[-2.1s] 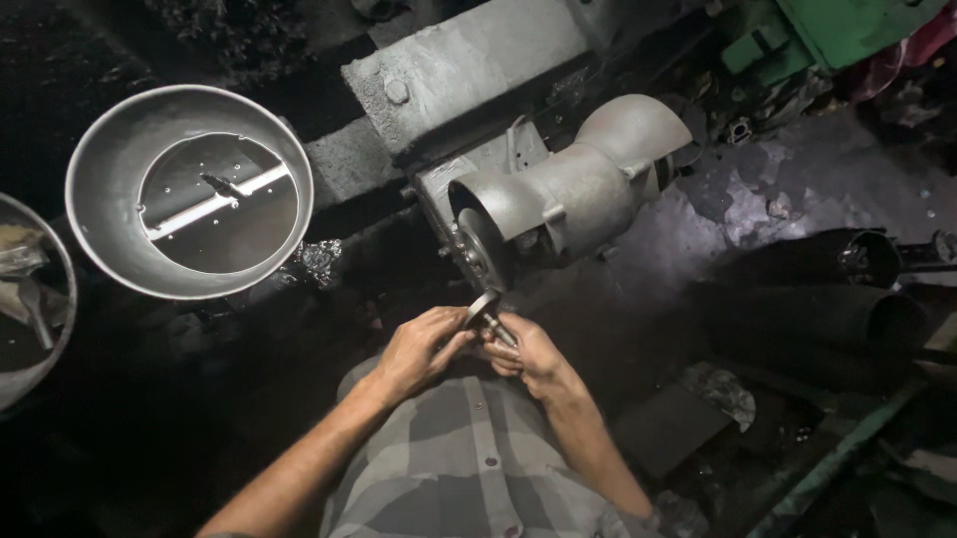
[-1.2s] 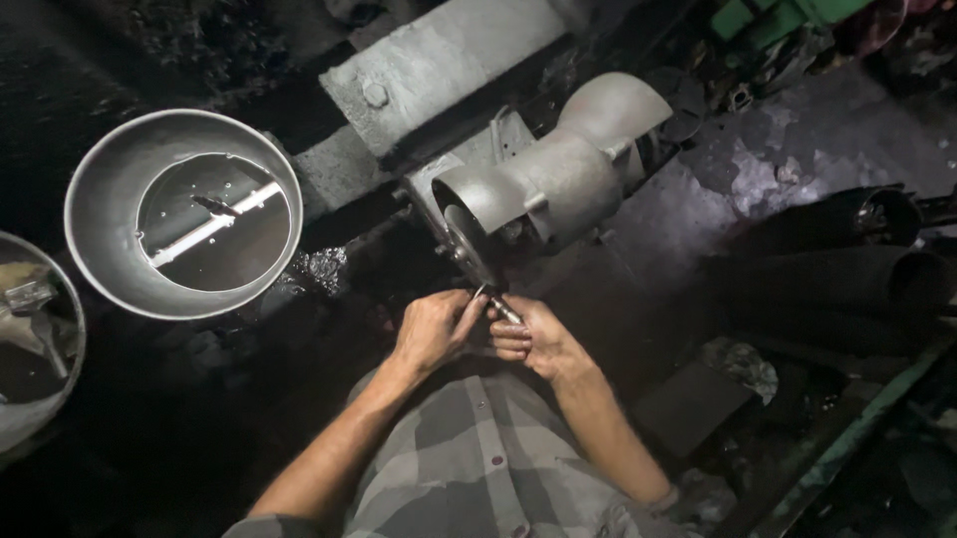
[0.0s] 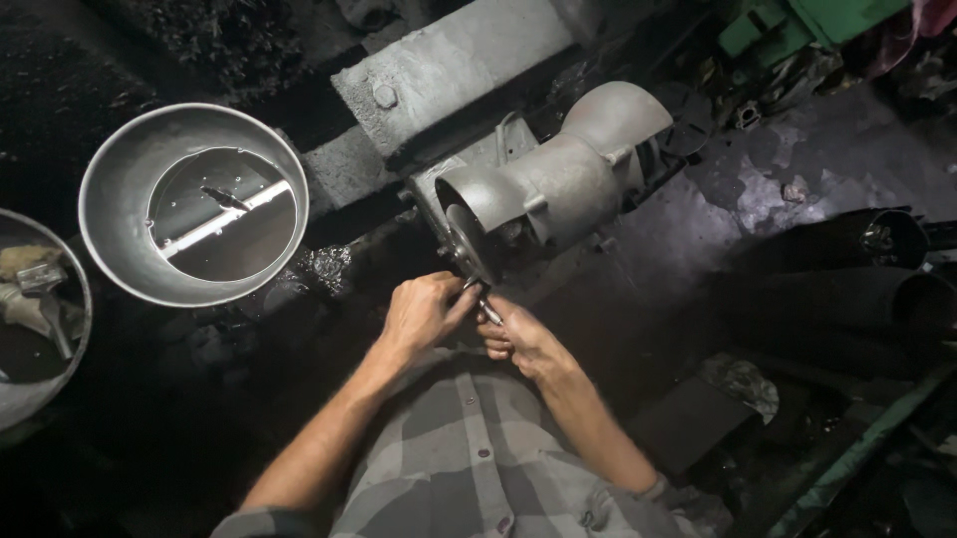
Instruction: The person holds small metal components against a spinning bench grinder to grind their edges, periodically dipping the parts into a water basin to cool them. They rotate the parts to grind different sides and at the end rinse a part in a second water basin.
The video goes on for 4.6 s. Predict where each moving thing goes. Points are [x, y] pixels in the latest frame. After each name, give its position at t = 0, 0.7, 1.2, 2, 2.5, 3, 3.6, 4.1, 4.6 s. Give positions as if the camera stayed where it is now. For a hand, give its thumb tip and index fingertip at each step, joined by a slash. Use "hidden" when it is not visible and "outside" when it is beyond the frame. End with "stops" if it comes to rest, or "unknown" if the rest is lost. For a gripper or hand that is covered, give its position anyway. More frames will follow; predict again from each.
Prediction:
left hand: [476, 289]/[459, 296] [466, 322]/[466, 305] [484, 295]/[476, 295] [464, 314]/[462, 301] [477, 303]/[463, 297] [478, 298]/[462, 302] [460, 312]/[456, 307] [482, 300]/[473, 293] [463, 299]/[456, 297]
right hand: [491, 295]/[485, 320] [491, 304]/[484, 333] [505, 296]/[503, 320] [498, 296]/[488, 325] [502, 295]/[502, 329] [500, 297]/[495, 322] [489, 296]/[484, 323] [498, 294]/[494, 320] [483, 295]/[485, 317]

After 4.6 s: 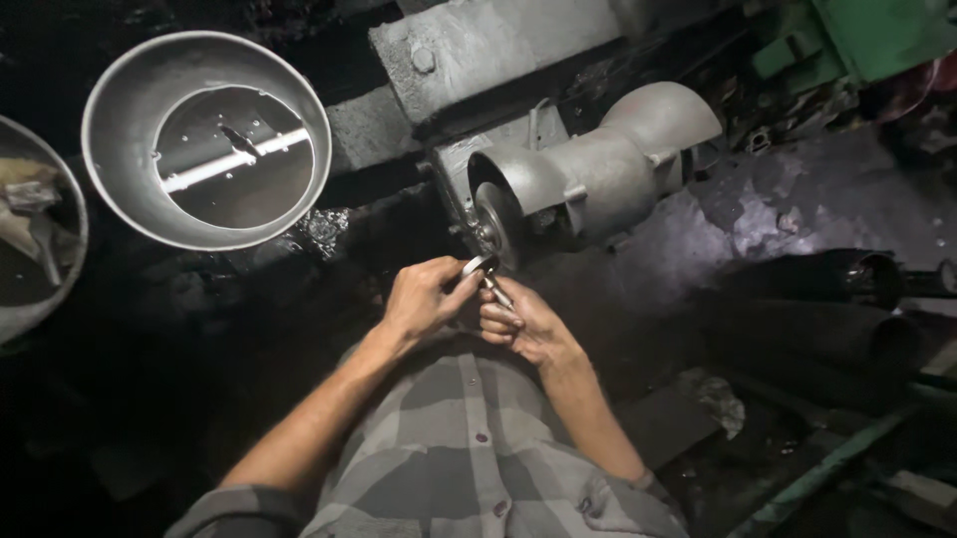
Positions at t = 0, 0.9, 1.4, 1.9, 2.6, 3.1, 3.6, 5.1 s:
small metal disc with shaft: [486, 275] [491, 305] [509, 287] [501, 280] [496, 282] [490, 272] [502, 286] [491, 275]
left hand: [477, 279]/[469, 275] [478, 295]/[493, 300] [488, 264]/[513, 274] [474, 248]/[514, 263] [485, 281]/[498, 278] [479, 259]/[497, 261] [502, 298]/[509, 290] [480, 278]/[493, 280]
right hand: [494, 277]/[494, 300] [512, 306]/[524, 309] [516, 284]/[518, 279] [505, 288]/[499, 282] [500, 299]/[499, 284] [503, 278]/[498, 273] [516, 296]/[516, 283] [508, 276]/[504, 277]

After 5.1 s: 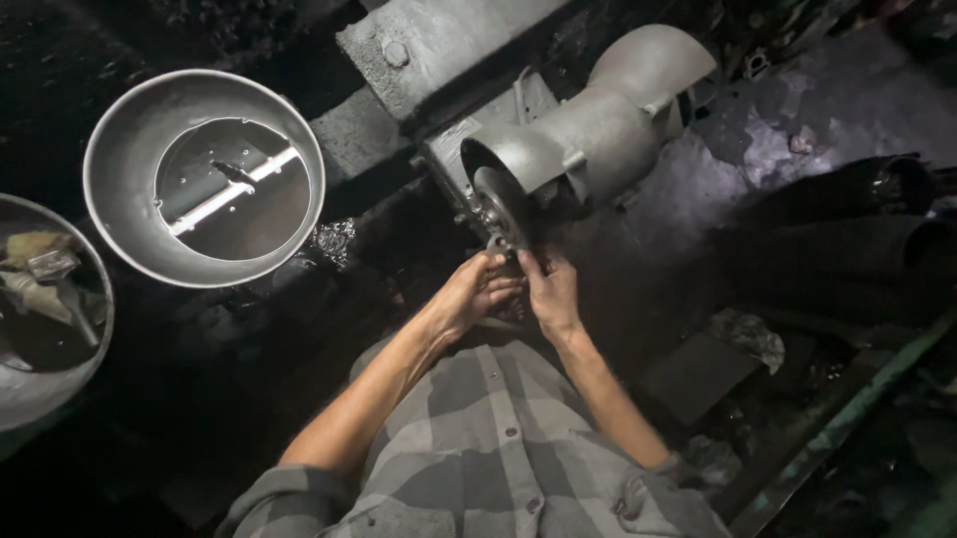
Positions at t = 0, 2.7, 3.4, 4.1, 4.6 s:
left hand: [497, 260]/[510, 260] [485, 205]/[506, 215] [494, 241]/[520, 256] [506, 260]/[525, 274] [486, 259]/[504, 262]
right hand: [524, 254]/[520, 255] [513, 259]/[518, 237] [524, 266]/[525, 243] [531, 274]/[532, 251] [508, 268]/[504, 252]

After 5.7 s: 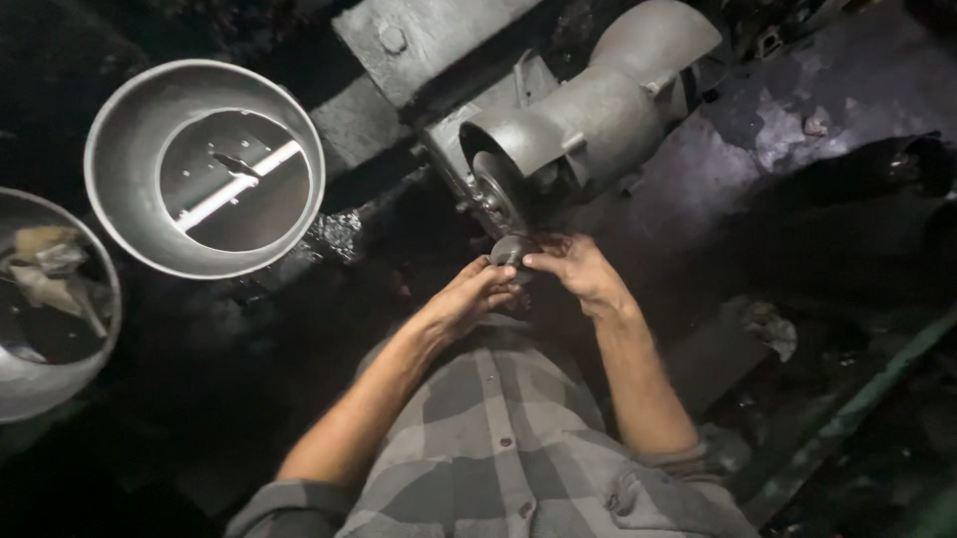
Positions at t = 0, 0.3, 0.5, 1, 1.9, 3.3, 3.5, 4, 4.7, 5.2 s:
small metal disc with shaft: [511, 254] [529, 251] [519, 245] [511, 242] [514, 248] [514, 239] [510, 243] [517, 238] [540, 245] [511, 233]
left hand: [509, 266]/[516, 258] [511, 242]/[536, 249] [496, 229]/[534, 239] [493, 232]/[523, 248] [506, 249]/[520, 256] [495, 216]/[532, 232] [496, 228]/[526, 246] [501, 222]/[530, 241] [516, 236]/[541, 265] [493, 226]/[530, 244]
right hand: [529, 259]/[523, 241] [543, 259]/[549, 233] [533, 252]/[537, 225] [526, 247]/[525, 231] [529, 258]/[525, 243] [534, 243]/[528, 216] [530, 247]/[527, 222] [533, 247]/[527, 233] [549, 260]/[545, 236] [527, 242]/[525, 228]

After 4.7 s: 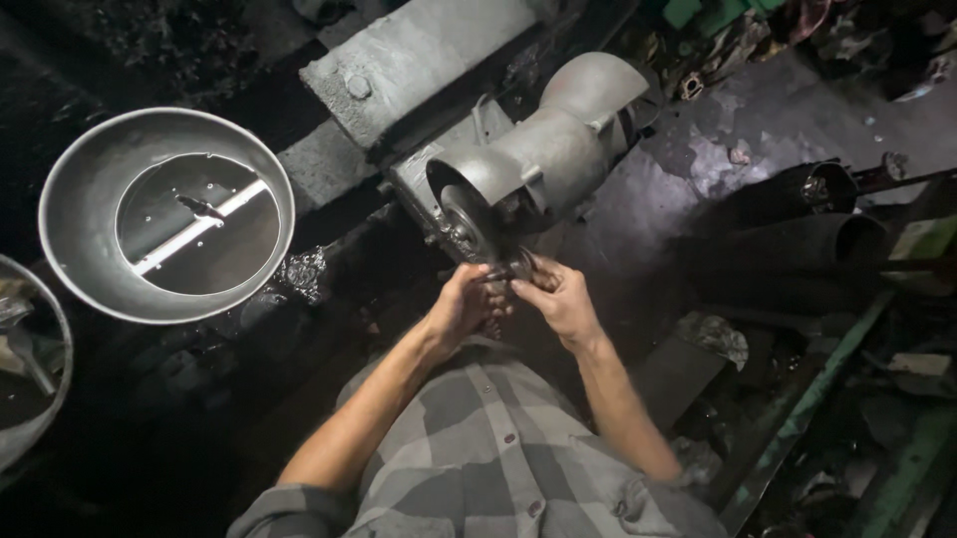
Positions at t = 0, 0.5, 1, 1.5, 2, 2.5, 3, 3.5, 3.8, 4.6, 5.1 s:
small metal disc with shaft: [505, 272] [478, 262] [510, 270] [479, 255] [492, 269] [499, 273] [481, 281] [473, 267] [476, 268] [485, 275] [515, 282]
left hand: [483, 265]/[508, 291] [460, 257]/[496, 272] [484, 259]/[517, 265] [463, 250]/[495, 260] [475, 257]/[506, 271] [481, 262]/[507, 287] [456, 268]/[496, 284] [428, 248]/[491, 266] [431, 257]/[493, 264] [440, 263]/[503, 272] [469, 273]/[528, 281]
right hand: [515, 285]/[510, 263] [493, 270]/[490, 257] [514, 278]/[514, 255] [496, 267]/[497, 257] [505, 275]/[503, 257] [511, 279]/[508, 263] [493, 290]/[486, 276] [476, 274]/[481, 272] [482, 274]/[487, 266] [490, 276]/[501, 276] [518, 286]/[523, 275]

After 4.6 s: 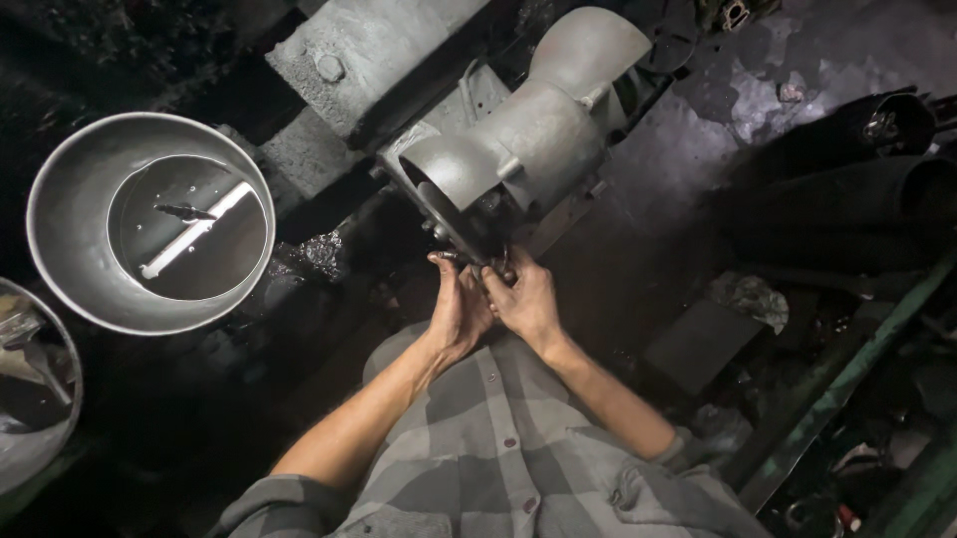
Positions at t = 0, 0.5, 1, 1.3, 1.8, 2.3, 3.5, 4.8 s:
small metal disc with shaft: [481, 265] [513, 271] [511, 283] [472, 265] [482, 264] [523, 270] [476, 263] [470, 266]
left hand: [432, 256]/[502, 259] [463, 265]/[530, 268] [459, 285]/[510, 267] [420, 266]/[491, 256] [435, 262]/[498, 255] [480, 267]/[529, 277] [432, 262]/[481, 243] [424, 272]/[472, 258]
right hand: [487, 266]/[500, 264] [516, 276]/[522, 264] [503, 292]/[508, 266] [472, 273]/[485, 250] [483, 269]/[497, 254] [518, 280]/[533, 256] [481, 270]/[494, 245] [475, 276]/[489, 249]

